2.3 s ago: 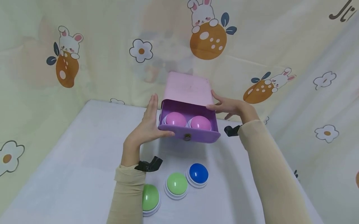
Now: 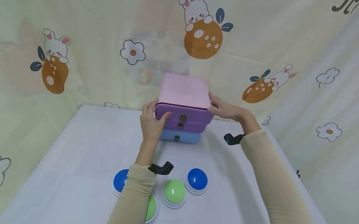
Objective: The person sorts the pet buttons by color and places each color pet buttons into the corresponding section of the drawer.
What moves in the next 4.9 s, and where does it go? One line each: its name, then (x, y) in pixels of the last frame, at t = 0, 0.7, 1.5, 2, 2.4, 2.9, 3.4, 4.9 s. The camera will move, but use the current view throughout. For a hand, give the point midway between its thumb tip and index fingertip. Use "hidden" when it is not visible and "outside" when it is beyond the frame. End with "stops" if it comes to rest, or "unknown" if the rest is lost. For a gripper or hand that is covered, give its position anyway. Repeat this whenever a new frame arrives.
left hand: (172, 106) (168, 105) (167, 110) (177, 123) (180, 127) (185, 127) stops

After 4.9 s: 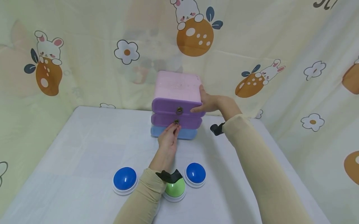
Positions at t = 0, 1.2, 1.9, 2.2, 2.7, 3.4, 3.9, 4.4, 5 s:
purple drawer: (177, 121) (176, 125) (176, 128) (177, 130) (179, 133) (186, 136) (186, 138) (186, 140) (182, 141)
left hand: (183, 123) (184, 129) (185, 131) (185, 132) (185, 135) (185, 138) (185, 140) (185, 143) (186, 150)

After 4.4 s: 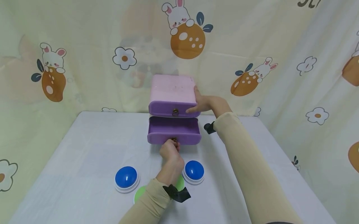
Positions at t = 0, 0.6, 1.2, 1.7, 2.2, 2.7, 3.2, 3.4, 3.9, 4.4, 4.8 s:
blue pet button: (194, 171) (194, 171) (194, 171) (198, 173) (197, 173) (198, 168) (193, 146) (188, 130) (168, 118) (171, 123) (168, 126)
left hand: (182, 141) (183, 148) (215, 167) (207, 173) (206, 174) (208, 167) (205, 146) (200, 131) (181, 117) (184, 120) (180, 121)

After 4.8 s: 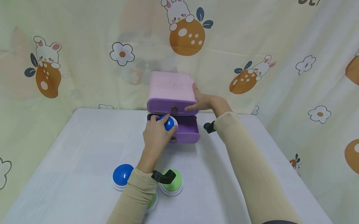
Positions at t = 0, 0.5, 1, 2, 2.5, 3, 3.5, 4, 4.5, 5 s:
blue pet button: (167, 124) (166, 125) (165, 126) (164, 126) (163, 125) (158, 125) stops
blue pet button: (122, 176) (122, 176) (122, 176) (122, 176) (122, 176) (122, 176) (122, 176) (123, 173) (125, 173) (126, 167)
left hand: (179, 119) (176, 120) (175, 124) (172, 123) (173, 119) (156, 104) (139, 153) (137, 173) (136, 174) (138, 168)

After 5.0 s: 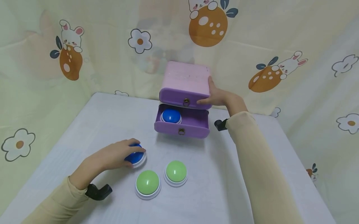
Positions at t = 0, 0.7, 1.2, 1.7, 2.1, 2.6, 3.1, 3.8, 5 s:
blue pet button: (135, 155) (153, 145) (171, 134) (182, 118) (188, 113) (188, 114) (187, 117) (196, 119) (201, 124)
left hand: (146, 158) (165, 150) (181, 140) (192, 122) (197, 115) (198, 117) (199, 118) (207, 122) (207, 127)

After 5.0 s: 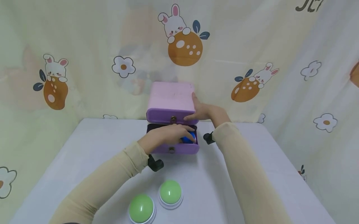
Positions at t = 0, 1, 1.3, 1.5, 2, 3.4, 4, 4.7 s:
purple drawer: (172, 146) (172, 146) (172, 146) (172, 146) (167, 142) (168, 138) (168, 134) (167, 131)
blue pet button: (188, 137) (184, 138) (179, 133) (179, 133) (179, 133) (179, 133) (179, 133) hidden
left hand: (194, 140) (194, 138) (178, 122) (160, 117) (155, 133) (161, 128) (161, 125) (159, 124)

